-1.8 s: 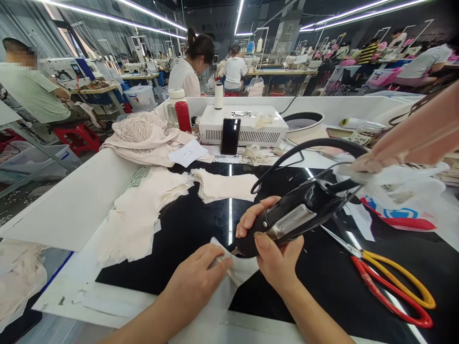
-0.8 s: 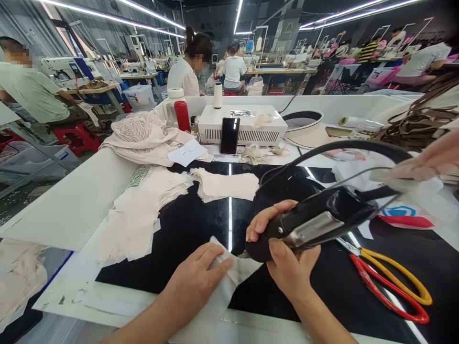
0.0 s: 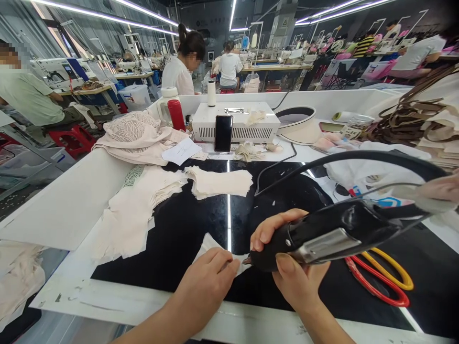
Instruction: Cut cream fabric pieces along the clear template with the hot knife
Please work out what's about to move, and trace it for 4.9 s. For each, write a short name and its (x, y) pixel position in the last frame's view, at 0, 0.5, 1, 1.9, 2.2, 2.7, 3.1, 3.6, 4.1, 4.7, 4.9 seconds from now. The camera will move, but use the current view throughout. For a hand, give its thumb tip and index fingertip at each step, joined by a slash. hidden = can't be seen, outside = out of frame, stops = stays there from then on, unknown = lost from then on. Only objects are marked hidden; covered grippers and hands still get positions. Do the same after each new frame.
black hot knife: (326, 236) (318, 226) (310, 224) (295, 220) (282, 215) (308, 198) (402, 201) stops
cream fabric piece: (219, 256) (218, 255) (220, 256) (219, 257) (219, 255) (240, 260) (221, 250) (213, 224) (210, 192) (219, 186) (214, 187)
left hand: (232, 268)/(242, 266) (226, 272)/(240, 266) (225, 272)/(242, 267) (231, 274)/(239, 268) (232, 273)/(239, 270) (220, 247)/(225, 256) (218, 228)/(218, 238) (205, 195)/(202, 190) (197, 180)/(196, 179) (203, 180)/(203, 177) (191, 182)/(193, 176)
right hand: (272, 246)/(283, 222) (275, 237)/(285, 212) (268, 235)/(279, 211) (252, 229)/(262, 208) (244, 224)/(256, 207) (282, 215)/(306, 193) unknown

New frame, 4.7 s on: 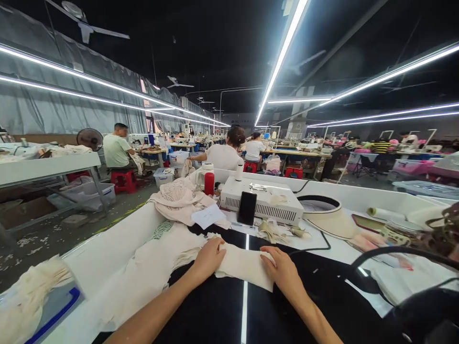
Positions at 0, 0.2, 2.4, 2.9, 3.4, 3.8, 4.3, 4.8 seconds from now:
cream fabric piece: hidden hidden outside outside outside (226, 333) (226, 331) (229, 336)
left hand: (225, 250)/(225, 246) (214, 250)/(216, 242) (220, 325)/(209, 333) (216, 314)/(205, 330) (215, 303)/(200, 326) outside outside outside
right hand: (264, 255)/(260, 251) (258, 262)/(254, 258) unknown

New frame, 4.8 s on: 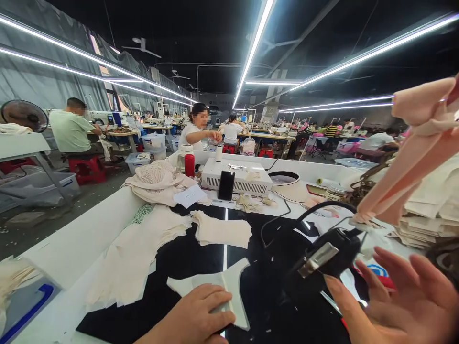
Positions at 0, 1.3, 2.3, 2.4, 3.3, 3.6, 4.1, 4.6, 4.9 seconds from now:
black hot knife: (323, 260) (313, 296) (313, 293) (315, 293) (311, 291) (308, 290) (309, 292) stops
left hand: outside/(232, 318) (237, 332)/(241, 341) (227, 317)/(228, 322) (232, 328)/(233, 334) (235, 324)/(235, 332) (237, 328)/(239, 330) (240, 321)/(236, 322) (237, 322)/(243, 329) (231, 324)/(241, 333)
right hand: (316, 277)/(324, 248) (273, 297)/(298, 263) (275, 295)/(297, 261) (277, 294)/(297, 261) (273, 294)/(298, 261) (268, 291)/(295, 260) (266, 296)/(294, 263) stops

